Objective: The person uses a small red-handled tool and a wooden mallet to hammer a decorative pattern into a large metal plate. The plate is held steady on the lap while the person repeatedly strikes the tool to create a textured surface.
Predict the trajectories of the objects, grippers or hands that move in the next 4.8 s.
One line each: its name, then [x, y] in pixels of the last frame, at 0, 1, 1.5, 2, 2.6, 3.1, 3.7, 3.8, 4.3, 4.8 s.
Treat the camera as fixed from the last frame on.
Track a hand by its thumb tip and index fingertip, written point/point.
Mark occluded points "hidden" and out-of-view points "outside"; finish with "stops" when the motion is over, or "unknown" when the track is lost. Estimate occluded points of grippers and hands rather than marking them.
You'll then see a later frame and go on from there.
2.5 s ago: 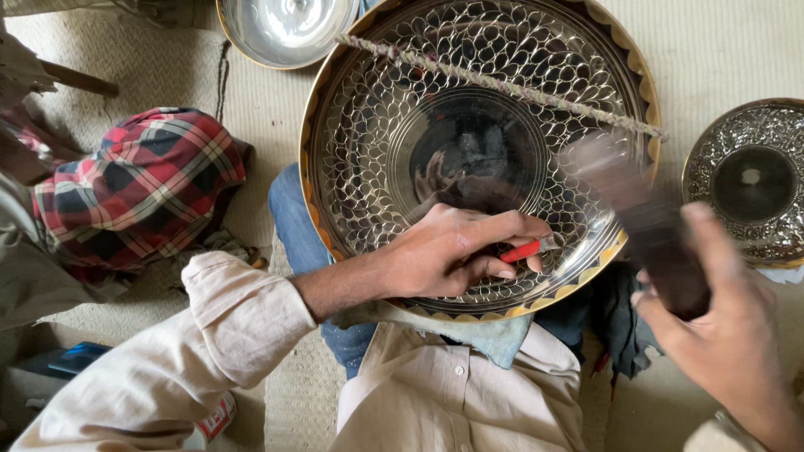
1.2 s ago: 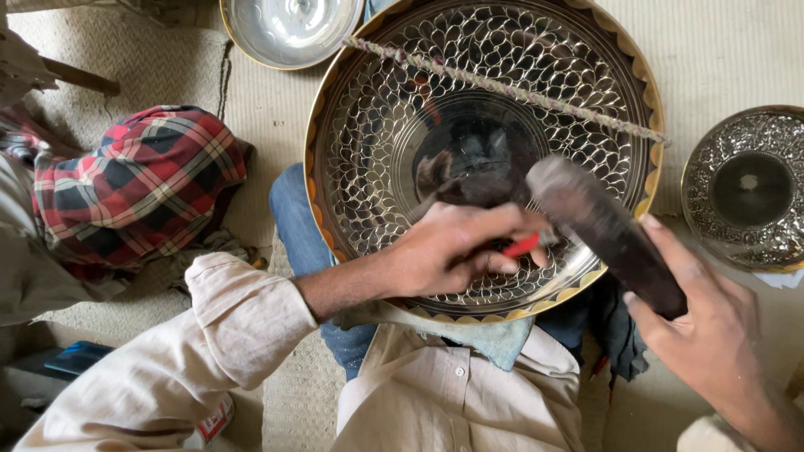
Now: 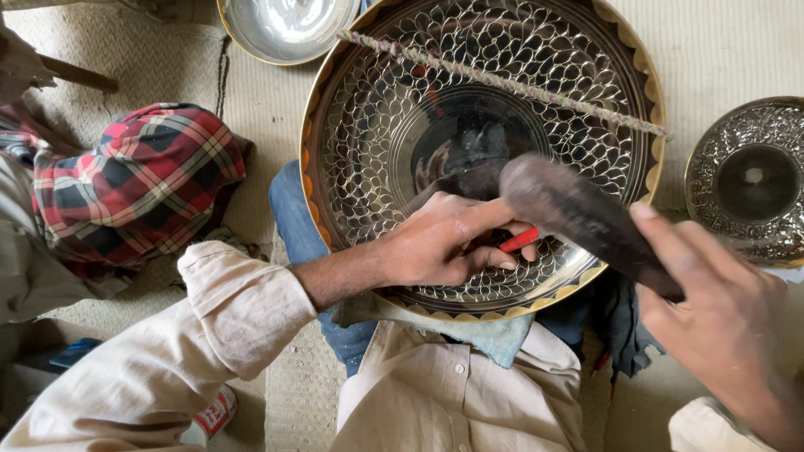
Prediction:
small red-handled chisel: [523, 239] [530, 238] [525, 239] [529, 238] [527, 240] [526, 243] [525, 222] stops
dark wooden mallet: [590, 222] [680, 202] [605, 226] [687, 200] [601, 227] [668, 214] [665, 214] [661, 217] [716, 206] [609, 213]
left hand: [505, 257]/[549, 215] [513, 263]/[547, 217] [499, 259]/[541, 220] [514, 263]/[551, 216] [503, 258]/[546, 221] [509, 259]/[550, 220] [513, 247]/[541, 201] [512, 246]/[544, 207] [512, 248]/[542, 206] [510, 247]/[547, 199]
right hand: [648, 283]/[647, 208] [633, 281]/[680, 222] [652, 282]/[660, 206] [631, 278]/[672, 231] [651, 284]/[661, 212] [635, 286]/[703, 197] [637, 278]/[706, 205] [648, 278]/[714, 216] [667, 271]/[722, 212] [651, 272]/[676, 188]

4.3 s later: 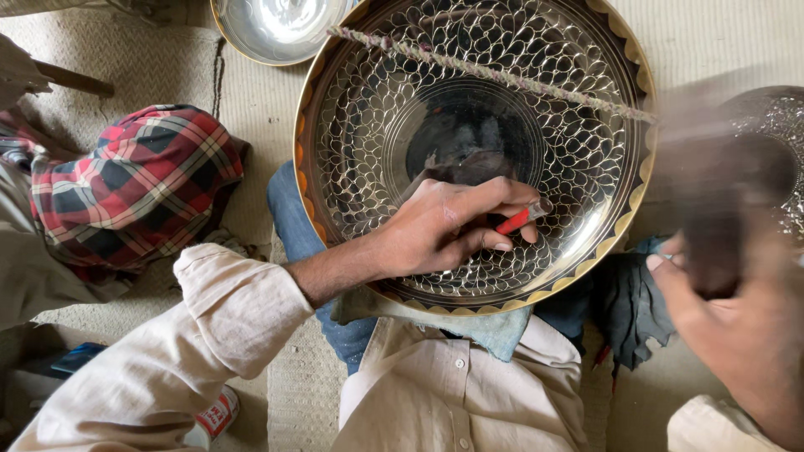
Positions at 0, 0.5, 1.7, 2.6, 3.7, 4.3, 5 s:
dark wooden mallet: [710, 195] [603, 205] [687, 161] [669, 158] [629, 193] [604, 191] [745, 161]
left hand: [506, 243]/[535, 199] [504, 242]/[539, 192] [502, 246]/[540, 200] [495, 241]/[540, 195] [504, 247]/[537, 202] [491, 236]/[534, 201] [496, 240]/[537, 197]
right hand: [662, 262]/[715, 201] [646, 263]/[668, 177] [633, 257]/[683, 174] [632, 256]/[670, 187] [638, 260]/[674, 167] [650, 257]/[656, 181] [651, 251]/[687, 207]

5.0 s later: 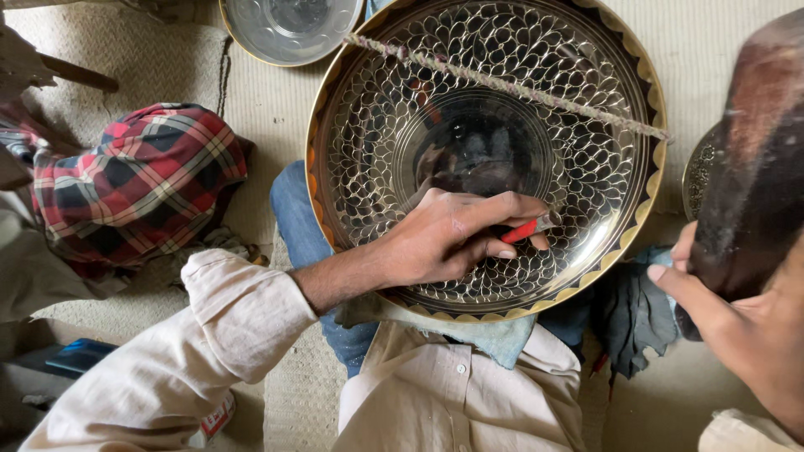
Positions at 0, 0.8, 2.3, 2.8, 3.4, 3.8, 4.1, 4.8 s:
small red-handled chisel: [525, 230] [500, 187] [524, 204] [521, 209] [521, 212] [528, 210] [528, 212] [523, 217]
dark wooden mallet: [750, 176] [666, 212] [675, 145] [611, 183] [609, 196] [734, 136] [672, 179] [616, 210]
left hand: [502, 246]/[546, 205] [496, 208]/[511, 171] [514, 228]/[526, 172] [519, 232]/[534, 174] [516, 235]/[542, 177] [519, 236]/[539, 181] [519, 236]/[540, 181] [515, 238]/[549, 188]
right hand: [655, 262]/[692, 219] [619, 278]/[690, 211] [677, 248]/[704, 154] [668, 252]/[672, 150] [672, 251]/[701, 155] [674, 256]/[716, 157] [673, 259]/[708, 167] [676, 263]/[695, 179]

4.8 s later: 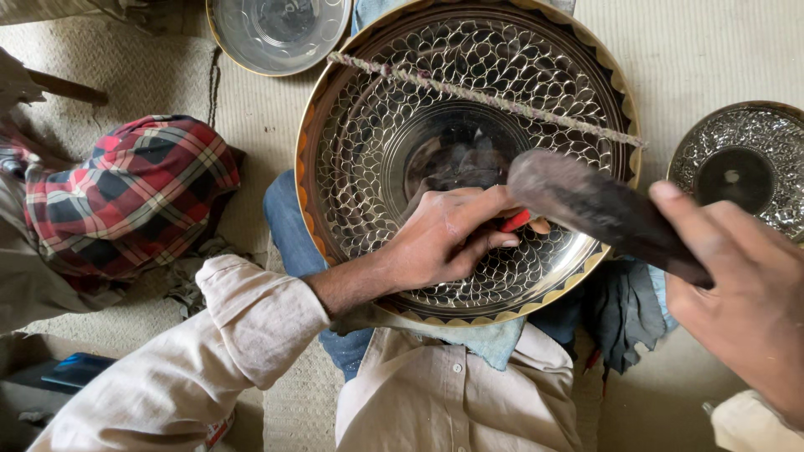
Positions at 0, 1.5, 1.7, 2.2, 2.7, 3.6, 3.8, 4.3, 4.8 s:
dark wooden mallet: [605, 212] [757, 158] [661, 164] [676, 150] [657, 156] [591, 190] [579, 197] [736, 149] [627, 169]
left hand: [510, 241]/[541, 193] [510, 239]/[527, 187] [506, 238]/[528, 188] [508, 238]/[525, 185] [504, 240]/[524, 192] [499, 233]/[528, 192] [503, 239]/[530, 200] [503, 240]/[528, 199] [494, 236]/[527, 198]
right hand: [663, 261]/[678, 182] [657, 256]/[683, 212] [646, 248]/[683, 163] [637, 251]/[689, 156] [628, 252]/[659, 160] [633, 250]/[644, 175] [634, 255]/[639, 173] [643, 237]/[678, 206] [623, 251]/[678, 150]

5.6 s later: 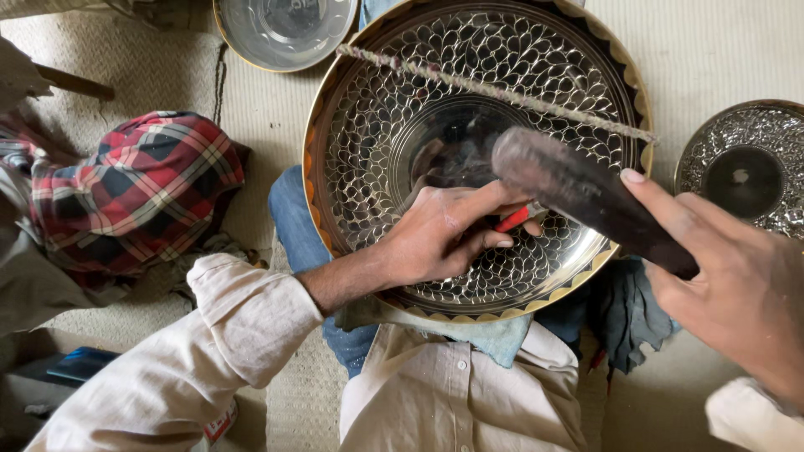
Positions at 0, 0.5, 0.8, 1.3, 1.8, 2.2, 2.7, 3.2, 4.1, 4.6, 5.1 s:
small red-handled chisel: [516, 218] [521, 216] [520, 216] [519, 220] [438, 185] [474, 231] [491, 239] stops
dark wooden mallet: [593, 198] [731, 139] [679, 155] [602, 203] [743, 277] [694, 246] [695, 245] [578, 239] [567, 226] [569, 229] [600, 206]
left hand: [499, 233]/[538, 192] [507, 233]/[535, 194] [505, 232]/[538, 194] [509, 238]/[538, 201] [447, 216]/[445, 166] [474, 263]/[474, 210] [485, 269]/[495, 211] [474, 258]/[505, 210] [483, 261]/[501, 212] [492, 262]/[504, 197] [477, 258]/[501, 198]
right hand: [659, 260]/[651, 186] [654, 249]/[685, 203] [643, 244]/[695, 165] [645, 255]/[690, 159] [634, 285]/[693, 257] [590, 302]/[636, 262] [624, 310]/[680, 253] [637, 316]/[641, 222] [647, 283]/[657, 174] [644, 301]/[618, 205] [631, 295]/[637, 189]

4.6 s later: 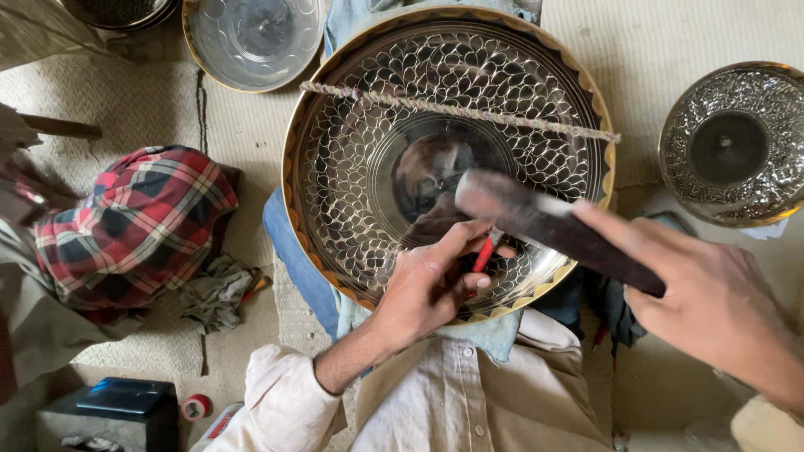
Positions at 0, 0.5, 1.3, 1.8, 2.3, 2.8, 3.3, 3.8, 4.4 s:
small red-handled chisel: [485, 254] [485, 253] [481, 255] [497, 255] [506, 265] [505, 267] [505, 263] [506, 264] [504, 246]
dark wooden mallet: [558, 230] [583, 207] [645, 171] [606, 226] [591, 253] [611, 231] [673, 212] [617, 223] [607, 234]
left hand: [488, 277]/[491, 218] [474, 274]/[489, 219] [481, 271]/[485, 224] [490, 276]/[505, 227] [463, 289]/[521, 236] [482, 287]/[520, 234] [496, 282]/[517, 231] [491, 283]/[517, 234] [497, 268]/[506, 221]
right hand: [634, 289]/[599, 205] [621, 286]/[615, 189] [628, 271]/[648, 168] [616, 282]/[652, 208] [646, 308]/[659, 233] [628, 306]/[642, 211] [634, 298]/[653, 214] [629, 296]/[659, 205] [633, 293]/[647, 214]

